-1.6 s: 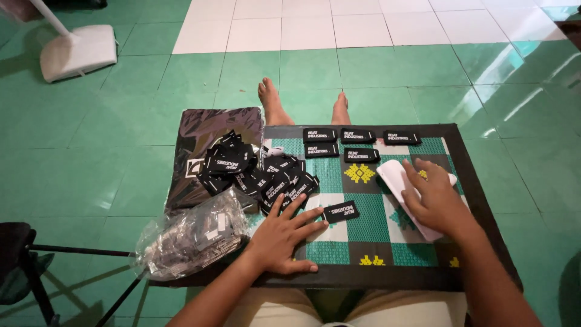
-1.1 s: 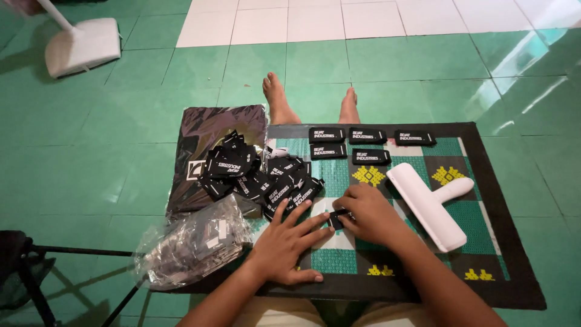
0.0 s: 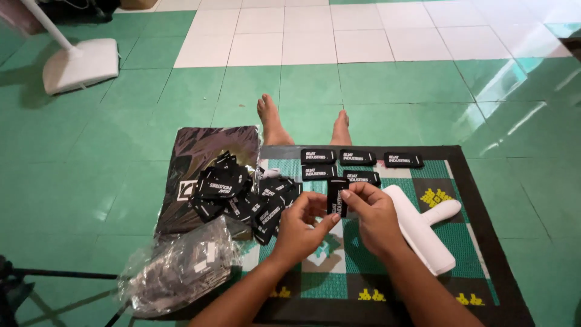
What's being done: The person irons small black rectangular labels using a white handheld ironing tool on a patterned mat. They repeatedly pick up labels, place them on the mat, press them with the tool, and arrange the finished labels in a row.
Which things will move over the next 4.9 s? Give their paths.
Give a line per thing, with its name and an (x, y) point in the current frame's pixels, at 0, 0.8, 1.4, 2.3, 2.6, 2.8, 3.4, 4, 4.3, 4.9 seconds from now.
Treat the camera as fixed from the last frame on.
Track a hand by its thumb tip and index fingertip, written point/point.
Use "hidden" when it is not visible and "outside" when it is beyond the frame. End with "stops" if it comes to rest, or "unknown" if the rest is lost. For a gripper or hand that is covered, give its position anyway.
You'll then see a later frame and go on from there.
black label with white lettering: (337, 197) (331, 219) (329, 221) (328, 217) (329, 217) (330, 212) (332, 205) (326, 211) (327, 209) (333, 207)
left hand: (338, 219)/(326, 201) (318, 220)/(322, 211) (314, 223)/(321, 209) (315, 210)/(322, 202) (314, 210)/(321, 202) (326, 222)/(319, 197) (321, 215)/(320, 200) (329, 222)/(325, 212) (324, 218)/(322, 206) (323, 213)/(321, 199)
right hand: (344, 193)/(343, 194) (348, 209)/(349, 210) (349, 220)/(343, 211) (348, 220)/(344, 200) (348, 221)/(345, 200) (349, 218)/(348, 198) (351, 212)/(352, 190) (344, 216)/(344, 196) (346, 216)/(347, 194) (351, 215)/(353, 192)

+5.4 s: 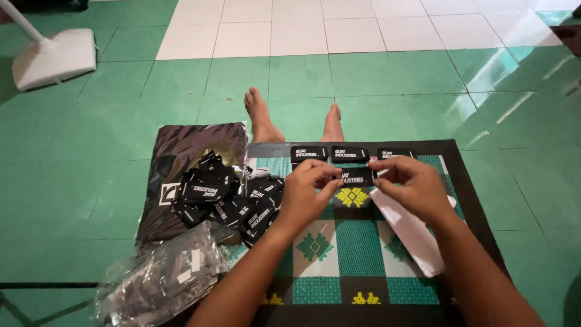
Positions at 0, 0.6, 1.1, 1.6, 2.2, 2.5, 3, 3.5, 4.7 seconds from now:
left hand: (341, 181)/(341, 170) (347, 173)/(346, 165) (350, 185)/(347, 173) (346, 183)/(343, 177) (346, 184)/(342, 177) (347, 184)/(343, 177) (346, 185)/(344, 175) (351, 192)/(348, 178) (342, 192)/(347, 172)
right hand: (377, 185)/(372, 165) (378, 173)/(371, 160) (374, 176)/(368, 164) (371, 180)/(367, 169) (370, 184)/(368, 173) (370, 185)/(369, 174) (370, 180)/(369, 174) (369, 180)/(370, 175) (368, 175)/(372, 176)

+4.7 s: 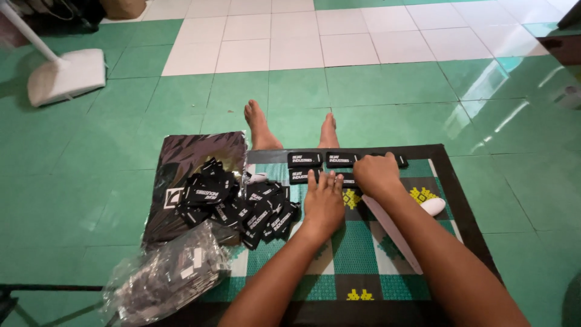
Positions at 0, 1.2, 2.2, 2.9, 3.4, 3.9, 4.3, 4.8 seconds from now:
black label with white lettering: hidden (282, 222) (283, 225) (299, 211) (314, 192) (336, 179) (318, 200) (320, 195)
black label with white lettering: hidden hidden (278, 232) (285, 222) (299, 220) (316, 199) (310, 197) (311, 192)
left hand: (336, 195)/(340, 176) (268, 211)/(273, 208) (265, 212)/(274, 205) (269, 226)/(277, 224) (279, 217)/(279, 223) (305, 186)/(302, 191) (302, 182)/(307, 189) (317, 194)/(314, 192)
right hand: (361, 179)/(365, 180) (294, 217)/(291, 208) (298, 223)/(297, 223) (308, 201)/(305, 199) (327, 184)/(326, 181) (341, 182)/(350, 170) (324, 201)/(319, 180) (326, 196)/(324, 174)

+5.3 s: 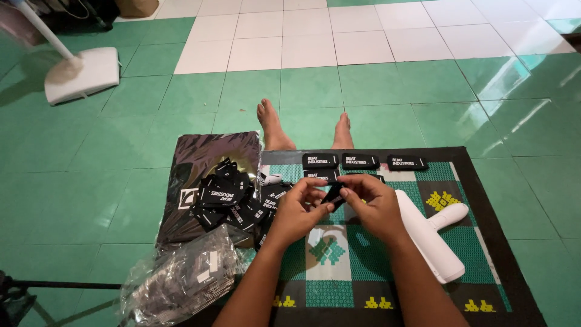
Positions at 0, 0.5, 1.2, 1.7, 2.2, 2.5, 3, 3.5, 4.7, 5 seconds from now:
black label with white lettering: (334, 195) (332, 191) (332, 191) (332, 192) (332, 191) (332, 192) (330, 193) (330, 212) (338, 259) (339, 258)
left hand: (330, 208)/(324, 186) (328, 198)/(322, 182) (325, 195)/(321, 179) (320, 191)/(321, 179) (319, 191)/(322, 180) (318, 190)/(321, 181) (315, 189)/(319, 182) (313, 210)/(317, 204) (326, 275)/(329, 270) (325, 285)/(327, 272)
right hand: (344, 190)/(340, 178) (347, 186)/(349, 184) (344, 190)/(343, 185) (344, 192)/(341, 188) (343, 192)/(340, 187) (347, 189)/(344, 174) (348, 188)/(342, 180) (347, 201)/(341, 195) (353, 247)/(345, 243) (355, 247)/(345, 242)

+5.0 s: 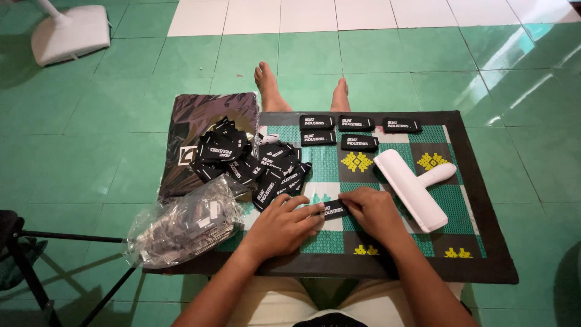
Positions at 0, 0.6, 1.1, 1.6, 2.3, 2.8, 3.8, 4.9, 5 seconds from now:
left hand: (318, 230)/(321, 220) (313, 238)/(319, 221) (323, 225)/(318, 194) (320, 209)/(323, 202) (315, 207)/(322, 202) (316, 205)/(322, 201) (316, 205)/(320, 201) (310, 231)/(313, 217) (310, 232)/(312, 218)
right hand: (347, 202)/(338, 197) (348, 200)/(340, 196) (348, 205)/(342, 199) (351, 205)/(346, 196) (348, 207)/(343, 200) (349, 204)/(344, 201) (348, 215)/(340, 199) stops

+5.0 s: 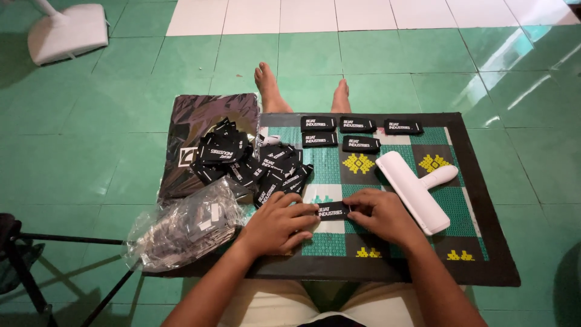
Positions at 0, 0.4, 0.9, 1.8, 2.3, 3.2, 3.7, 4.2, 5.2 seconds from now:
left hand: (313, 235)/(315, 221) (314, 233)/(316, 221) (315, 234)/(316, 221) (310, 262)/(319, 218) (313, 259)/(320, 220) (311, 253)/(320, 219) (311, 255)/(320, 220) (311, 251)/(318, 220) (311, 256)/(316, 221)
right hand: (351, 215)/(344, 202) (351, 214)/(344, 202) (349, 215)/(344, 203) (353, 217)/(347, 201) (334, 210)/(330, 206) (331, 211)/(331, 207) (332, 213)/(330, 206) (332, 213)/(330, 207) (356, 217)/(355, 203)

